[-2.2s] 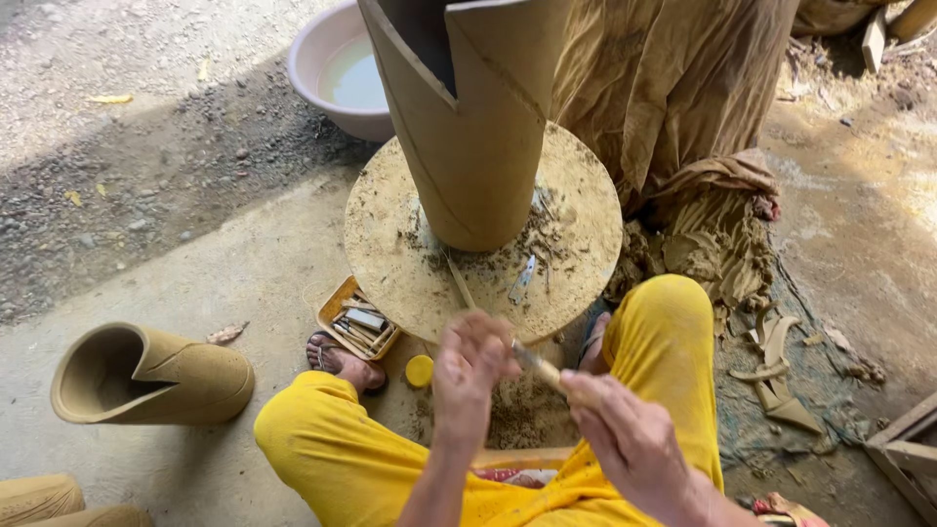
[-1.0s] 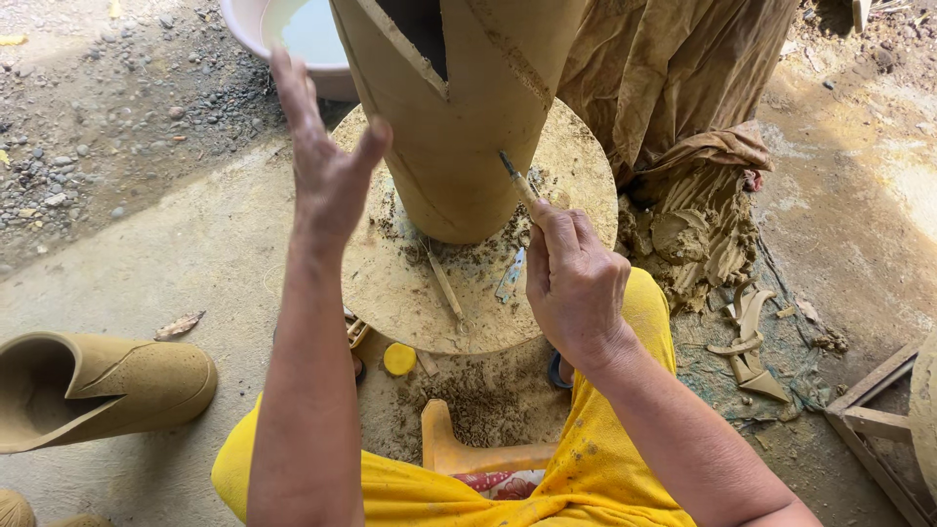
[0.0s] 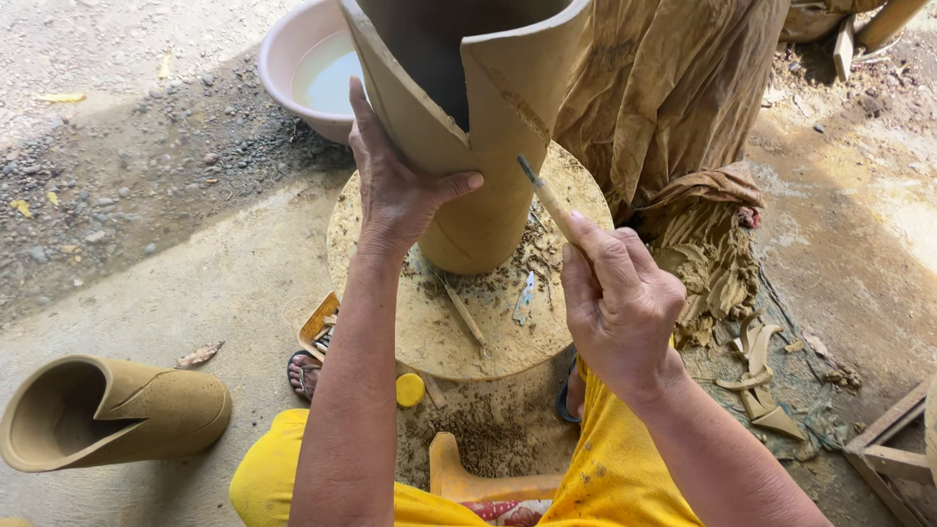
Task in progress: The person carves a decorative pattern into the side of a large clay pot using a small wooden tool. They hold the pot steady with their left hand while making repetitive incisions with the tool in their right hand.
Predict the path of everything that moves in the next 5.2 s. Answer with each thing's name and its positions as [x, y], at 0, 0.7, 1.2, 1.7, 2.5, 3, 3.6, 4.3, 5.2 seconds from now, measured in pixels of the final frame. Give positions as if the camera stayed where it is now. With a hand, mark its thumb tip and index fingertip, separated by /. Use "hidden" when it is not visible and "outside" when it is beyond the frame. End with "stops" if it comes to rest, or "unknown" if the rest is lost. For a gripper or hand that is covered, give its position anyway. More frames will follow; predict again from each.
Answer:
wooden-handled carving tool: [552, 205] [542, 141] [554, 129] [562, 123] [558, 118] [569, 131] [562, 103] [567, 135] [574, 126]
left hand: [489, 188]/[349, 81] [515, 177]/[367, 95] [529, 169]/[374, 106] [533, 167]/[382, 116] [532, 169]/[382, 124] [530, 168]/[380, 121] [531, 172]/[380, 124] stops
right hand: [567, 242]/[572, 214] [554, 185]/[562, 156] [566, 172]/[572, 143] [575, 162]/[584, 134] [570, 157]/[582, 125] [583, 166]/[588, 142] [576, 134]/[583, 111] [581, 166]/[588, 145] [592, 160]/[594, 140]

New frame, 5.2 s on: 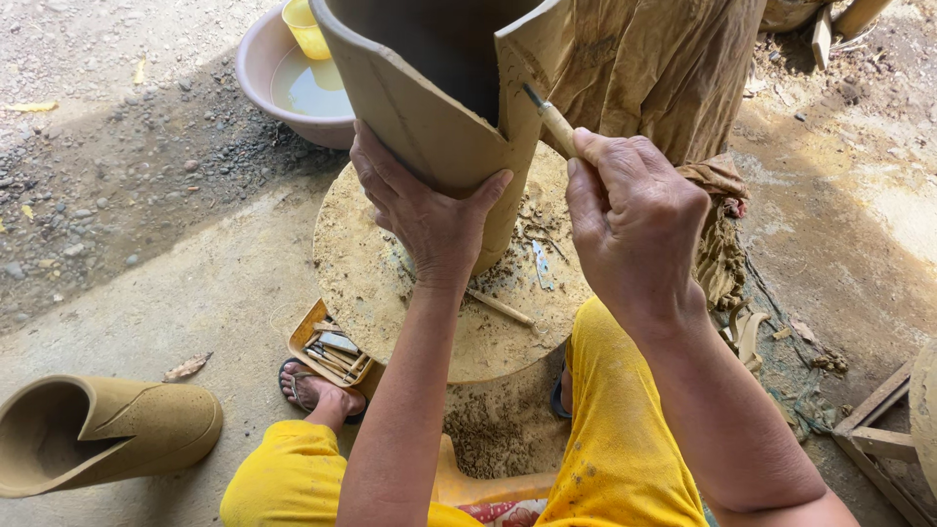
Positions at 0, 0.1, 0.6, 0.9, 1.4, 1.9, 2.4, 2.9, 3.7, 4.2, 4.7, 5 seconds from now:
wooden-handled carving tool: [558, 124] [562, 134] [544, 148] [543, 149] [535, 167] [561, 155] [557, 157] [539, 164] [538, 179] [548, 174] [569, 166] [563, 161]
left hand: [515, 176]/[362, 132] [516, 175]/[363, 130] [510, 178]/[361, 133] [415, 114]/[278, 68] [513, 61]/[499, 56] [515, 62]/[499, 61] [513, 62]/[498, 62] [512, 59]/[495, 62] [514, 57]/[494, 60] [514, 63]/[497, 64] [512, 63]/[495, 64] [506, 62]/[490, 68]
right hand: [578, 157]/[579, 138] [581, 158]/[583, 140] [571, 180]/[571, 161] [559, 178]/[558, 157] [550, 193]/[550, 176] [580, 186]/[580, 169] [582, 181]/[580, 166] [560, 191]/[558, 174] [559, 205]/[557, 192] [577, 201]/[576, 188] [593, 193]/[593, 182] [588, 186]/[588, 170]

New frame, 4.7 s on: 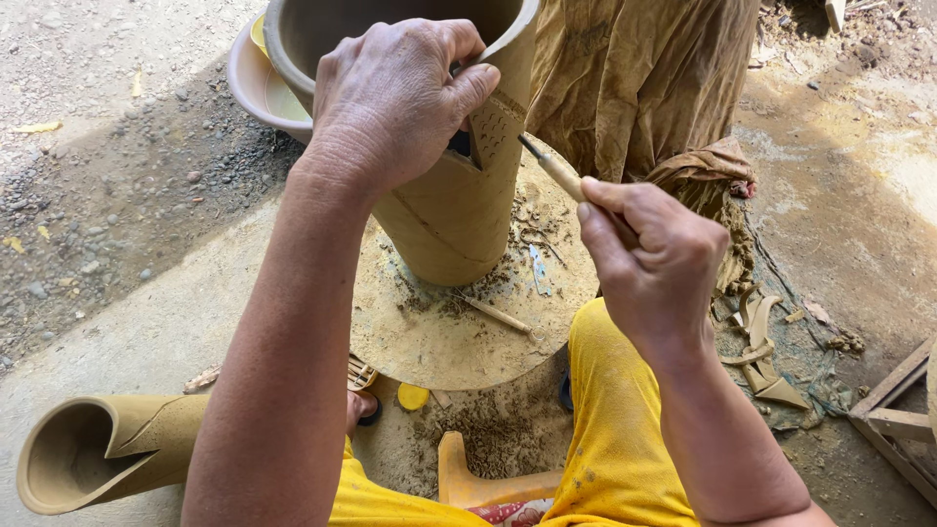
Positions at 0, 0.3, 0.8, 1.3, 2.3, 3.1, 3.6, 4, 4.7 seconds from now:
wooden-handled carving tool: [559, 173] [552, 168] [548, 183] [532, 188] [517, 204] [524, 193] [529, 185] [535, 181] [542, 177]
tall notched clay pot: [435, 139] [432, 139] [428, 139] [426, 137] [425, 143] [417, 137] stops
left hand: [494, 73]/[478, 73] [488, 73]/[473, 77] [481, 77]/[467, 79] [484, 70]/[467, 75] [491, 69]/[472, 69] [466, 75]/[456, 78] [460, 81]/[448, 87] [459, 84]/[447, 90] [452, 85]/[436, 92]
right hand: [584, 199]/[584, 187] [579, 193]/[579, 176] [576, 201]/[571, 194] [554, 206]/[549, 197] [534, 233]/[537, 218] [546, 218]/[543, 203] [554, 209]/[551, 197] [560, 198]/[555, 191] [568, 197]/[562, 187]

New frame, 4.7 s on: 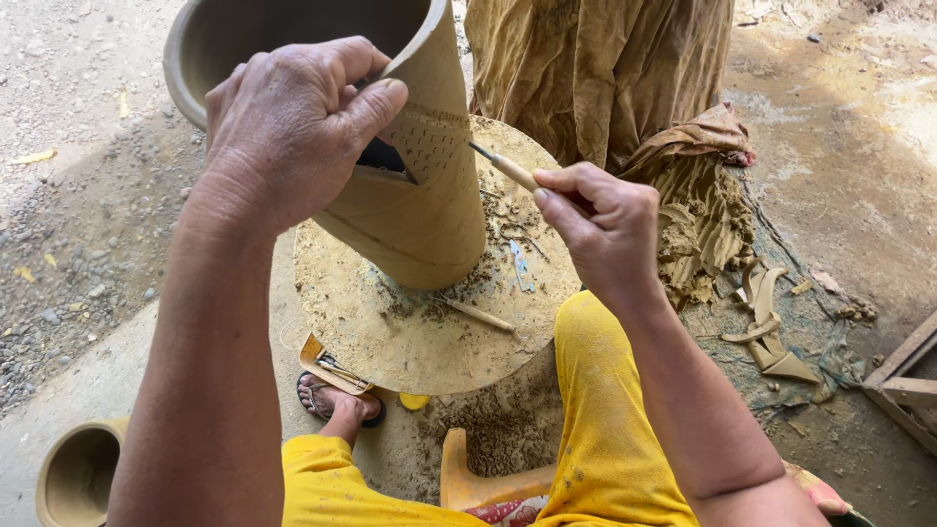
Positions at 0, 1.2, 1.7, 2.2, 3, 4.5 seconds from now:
wooden-handled carving tool: [512, 171] [499, 186] [513, 175] [515, 181] [484, 206] [475, 213]
left hand: [400, 89]/[388, 97] [410, 88]/[397, 96] [407, 88]/[394, 96] [404, 83]/[399, 93] [408, 84]/[400, 95] [411, 73]/[402, 91]
right hand: [541, 189]/[534, 180] [526, 208]/[521, 195] [545, 192]/[540, 184] [542, 194]/[537, 190] [505, 226]/[500, 214] [492, 235]/[491, 230]

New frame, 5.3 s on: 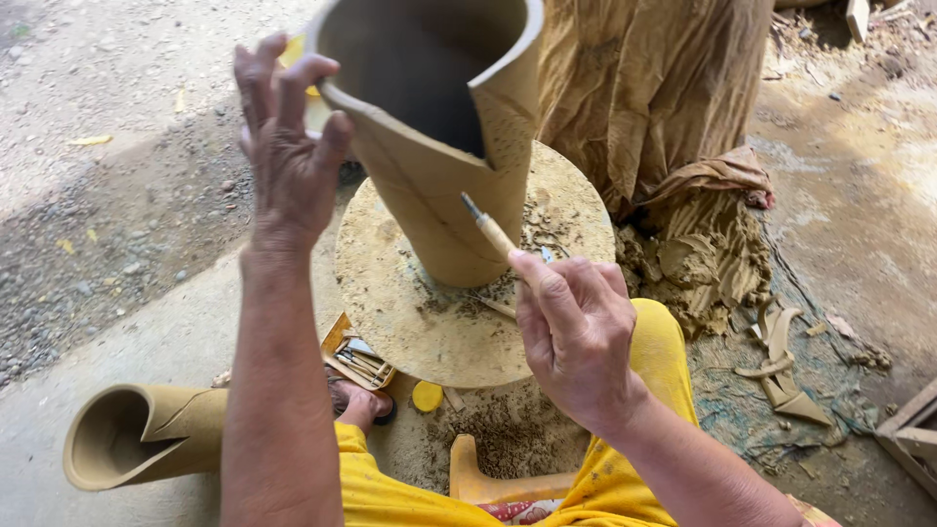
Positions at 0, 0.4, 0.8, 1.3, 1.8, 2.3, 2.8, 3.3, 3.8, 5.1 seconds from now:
wooden-handled carving tool: [495, 236] [468, 188] [498, 172] [519, 156] [514, 154] [530, 155] [536, 163] [519, 159] [539, 155] [579, 243]
left hand: [347, 113]/[334, 74] [401, 109]/[373, 73] [443, 112]/[437, 95] [468, 116]/[457, 103] [463, 112]/[455, 99] [460, 109]/[454, 101] [466, 97]/[459, 96] [469, 98]/[471, 99] [494, 89]/[489, 95] [405, 198]/[433, 212]
right hand: [518, 281]/[518, 251] [493, 233]/[488, 206] [521, 214]/[518, 189] [533, 204]/[533, 179] [527, 202]/[528, 175] [547, 193]/[548, 177] [551, 199]/[555, 183] [534, 202]/[537, 182] [553, 193]/[557, 171] [607, 281]/[601, 265]

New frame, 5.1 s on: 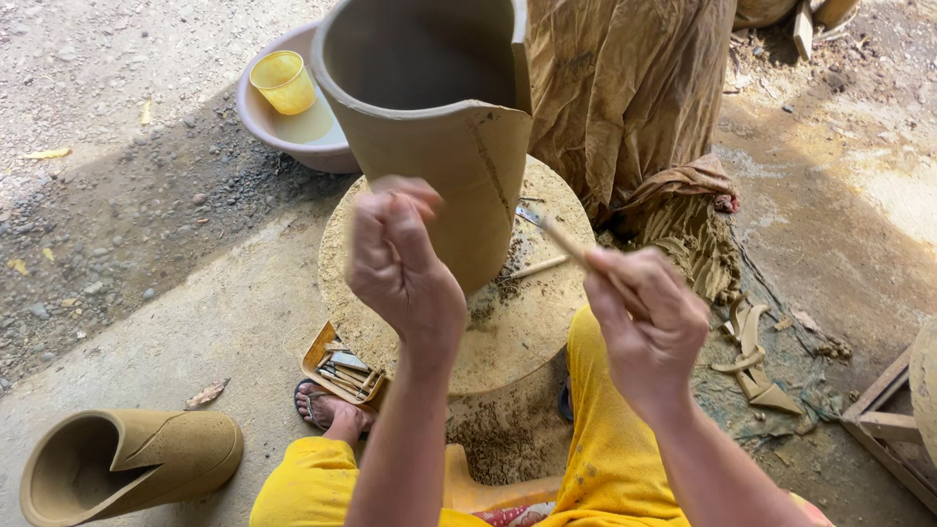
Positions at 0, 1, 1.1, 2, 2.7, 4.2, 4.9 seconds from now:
wooden-handled carving tool: [568, 246] [547, 171] [538, 183] [528, 176] [528, 183] [537, 188] [536, 180]
left hand: [398, 204]/[425, 218] [467, 99]/[457, 113] [466, 101]/[455, 115] [465, 93]/[453, 113] [462, 90]/[449, 119] [456, 99]/[448, 114] [448, 103]/[440, 120]
right hand: [595, 282]/[589, 266] [565, 199]/[567, 178] [562, 215]/[564, 193] [548, 208]/[549, 187] [547, 212]/[548, 193] [555, 217]/[557, 197] [555, 206]/[555, 192]

